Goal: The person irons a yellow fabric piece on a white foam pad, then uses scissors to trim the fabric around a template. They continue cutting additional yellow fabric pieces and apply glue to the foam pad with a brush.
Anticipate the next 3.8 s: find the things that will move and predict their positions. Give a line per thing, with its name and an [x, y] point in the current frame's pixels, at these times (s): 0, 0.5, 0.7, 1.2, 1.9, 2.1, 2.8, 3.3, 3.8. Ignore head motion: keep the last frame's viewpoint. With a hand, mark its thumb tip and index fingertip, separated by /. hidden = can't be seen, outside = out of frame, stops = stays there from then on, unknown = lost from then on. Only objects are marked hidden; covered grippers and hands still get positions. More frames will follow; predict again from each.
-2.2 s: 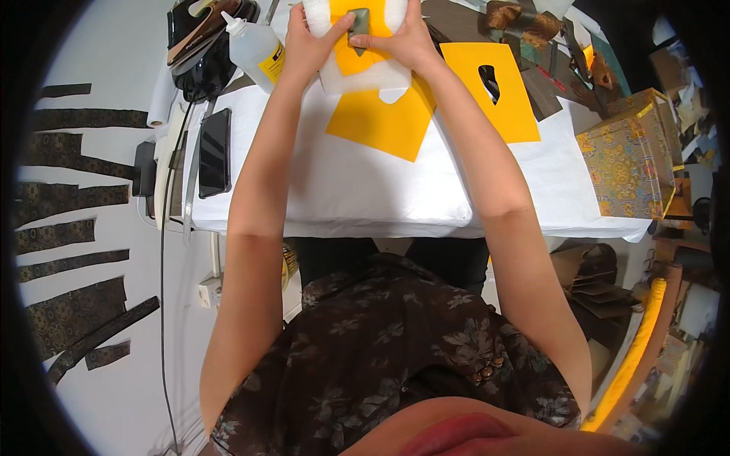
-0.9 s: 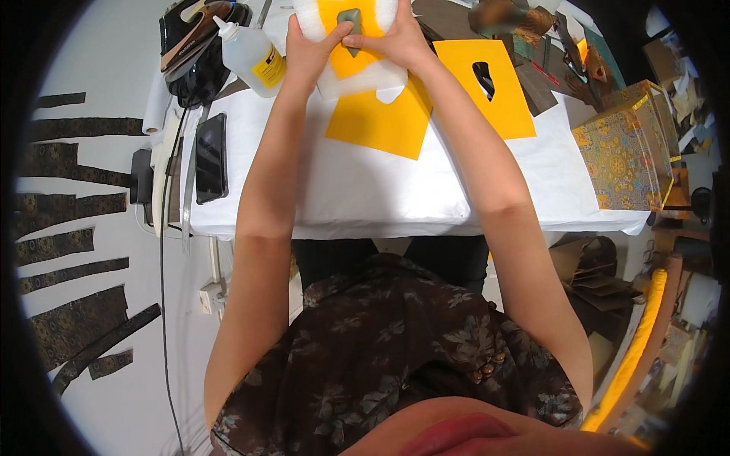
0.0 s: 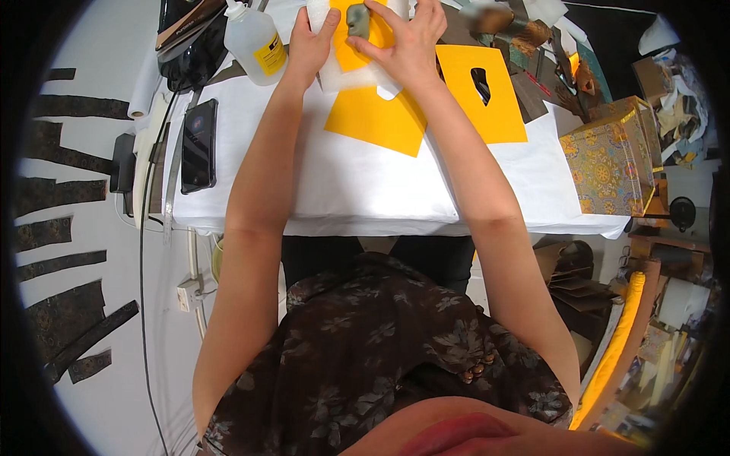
white foam pad: [358, 36] [357, 36] [356, 33] [350, 32] [353, 37] [351, 38] [354, 32] [380, 29] [313, 108]
yellow fabric piece: [356, 32] [353, 32] [358, 29] [351, 27] [354, 31] [354, 31] [355, 27] [389, 23] [307, 85]
gray-green carved stone: [358, 23] [373, 13] [452, 3] [412, 83] [412, 91] stops
left hand: [334, 12]/[329, 7] [335, 13]/[324, 8] [330, 12]/[320, 9] [324, 8]/[314, 9] [328, 13]/[316, 11] [339, 17]/[317, 10] [346, 63]/[317, 21] [365, 38]/[339, 16] [279, 104]/[279, 103]
right hand: [357, 40]/[371, 1] [363, 30]/outside [429, 9]/outside [406, 94]/[420, 73] [401, 43]/[419, 16] [486, 76]/[513, 57] [412, 47]/[443, 18] [408, 53]/[425, 8] [339, 209]/[308, 120]

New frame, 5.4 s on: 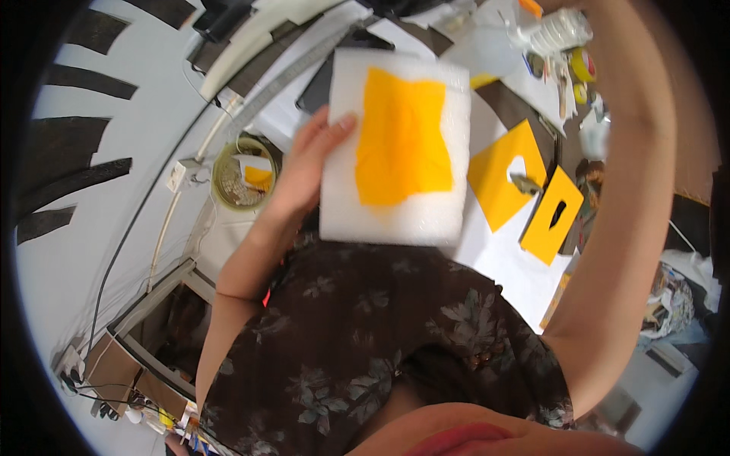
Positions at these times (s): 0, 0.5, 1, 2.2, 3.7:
white foam pad: [396, 148] [428, 167] [457, 195] [496, 193] [483, 212]
yellow fabric piece: [401, 137] [438, 157] [474, 180] [505, 189] [496, 206]
black and copper iron: hidden [619, 221] [532, 242] [595, 229] [598, 230]
left hand: [351, 120]/[363, 112] [383, 134]/[392, 115] [439, 164]/[433, 134] [481, 161]/[473, 131] [462, 179]/[468, 145]

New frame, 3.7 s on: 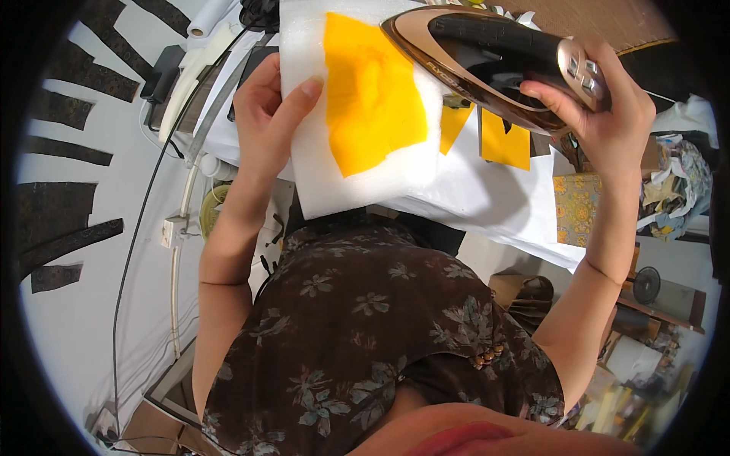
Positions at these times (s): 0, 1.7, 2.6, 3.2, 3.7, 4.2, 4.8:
white foam pad: [363, 105] [357, 124] [333, 144] [360, 101] [399, 91] [437, 82] [394, 131]
yellow fabric piece: [371, 93] [365, 121] [334, 142] [352, 92] [388, 82] [428, 69] [389, 119]
stiff yellow board with cutout: [505, 139] [505, 139] [505, 139] [497, 126] [538, 121] [544, 127] [544, 127]
black and copper iron: [496, 63] hidden outside outside outside outside hidden
large black scissors: hidden [476, 67] [476, 67] [476, 67] [476, 67] [491, 99] [503, 144]
left hand: [315, 82]/[317, 62] [313, 109]/[322, 94] [282, 153]/[294, 133] [300, 106]/[326, 97] [332, 95]/[355, 82] [369, 69]/[391, 59] [354, 99]/[348, 78]

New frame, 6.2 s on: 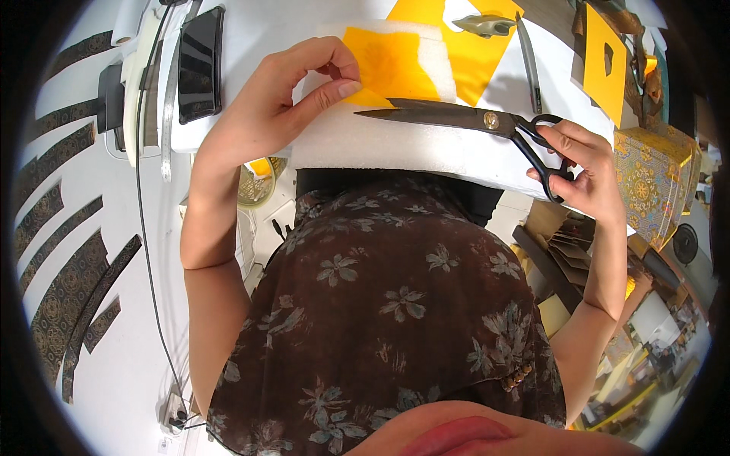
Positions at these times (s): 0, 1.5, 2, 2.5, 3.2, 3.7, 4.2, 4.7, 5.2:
white foam pad: [374, 100] [374, 100] [374, 100] [374, 100] [348, 133] [349, 101] [349, 101] [294, 88] [297, 87]
yellow fabric piece: [388, 66] [392, 83] [388, 92] [388, 92] [373, 114] [372, 80] [353, 78] [310, 66] [313, 64]
large black scissors: [490, 120] [458, 151] [509, 119] [537, 119] [508, 155] [484, 163] [440, 154] [420, 139] [416, 140]
yellow fabric scrap: hidden [359, 97] [239, 87] [277, 181] hidden hidden hidden hidden hidden
left hand: [344, 89]/[341, 84] [363, 93]/[356, 89] [209, 85]/[213, 73] [262, 196]/[255, 177] [323, 182]/[347, 164] [332, 134]/[341, 125] [300, 106]/[313, 94] [226, 111]/[235, 91] [201, 124]/[221, 89]
right hand: [545, 172]/[541, 128] [518, 222]/[519, 175] [536, 190]/[551, 150] [548, 183]/[560, 143] [526, 206]/[536, 166] [500, 209]/[512, 174] [470, 200]/[483, 164] [448, 189]/[462, 154] [454, 192]/[465, 154]

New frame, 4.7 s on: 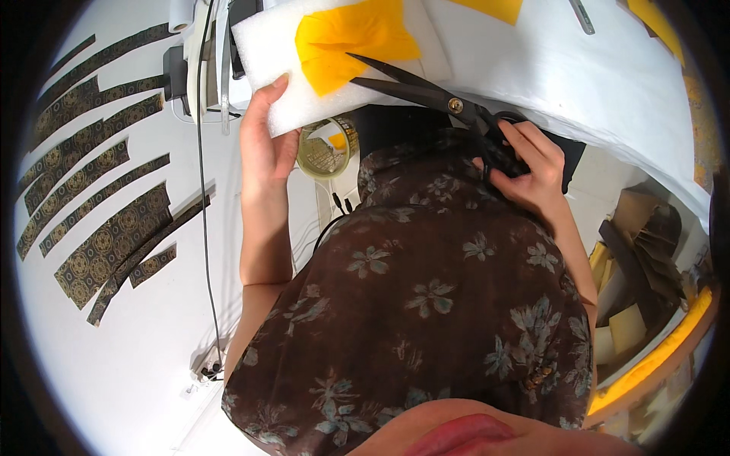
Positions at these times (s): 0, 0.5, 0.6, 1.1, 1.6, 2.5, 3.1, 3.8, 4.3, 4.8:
white foam pad: [336, 59] [335, 58] [332, 58] [316, 51] [308, 54] [265, 69] [227, 87] [130, 204] [234, 94] [308, 101]
yellow fabric piece: [351, 41] [350, 39] [349, 39] [334, 30] [342, 20] [295, 20] [251, 38] [125, 187] [251, 76] [337, 98]
large black scissors: [455, 105] [450, 105] [450, 106] [457, 106] [457, 105] [441, 100] [403, 94] [327, 152] [417, 3] [456, 8]
yellow fabric scrap: hidden hidden hidden hidden [323, 75] [318, 76] [298, 76] [266, 182] [266, 181] hidden
left hand: [275, 78]/[286, 64] [251, 86]/[272, 61] [246, 89]/[268, 63] [234, 100]/[256, 68] [244, 112]/[262, 72] [248, 133]/[254, 76] [225, 148]/[230, 94] [159, 223]/[141, 219] [191, 166]/[200, 120] [206, 143]/[230, 124]
right hand: [490, 161]/[501, 124] [496, 165]/[501, 122] [499, 166]/[501, 123] [500, 161]/[506, 124] [502, 168]/[507, 122] [495, 163]/[491, 120] [473, 152]/[457, 113] [413, 164]/[366, 135] [490, 74]/[488, 5] [546, 77]/[530, 7]

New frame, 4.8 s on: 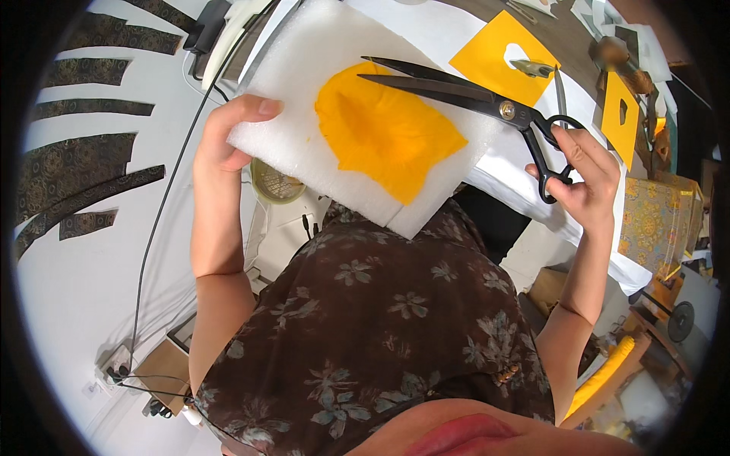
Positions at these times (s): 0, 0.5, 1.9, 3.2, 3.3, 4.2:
white foam pad: [365, 120] [366, 130] [316, 72] [337, 75] [339, 75] [350, 78]
yellow fabric piece: [386, 129] [386, 139] [335, 54] [357, 55] [359, 55] [372, 61]
left hand: [250, 105]/[279, 101] [256, 102]/[281, 103] [256, 154]/[270, 100] [261, 147]/[281, 98] [263, 144]/[281, 95] [263, 140]/[285, 92]
right hand: [539, 168]/[552, 128] [538, 168]/[552, 130] [511, 186]/[538, 152] [513, 179]/[540, 148] [515, 175]/[543, 145] [518, 175]/[545, 147]

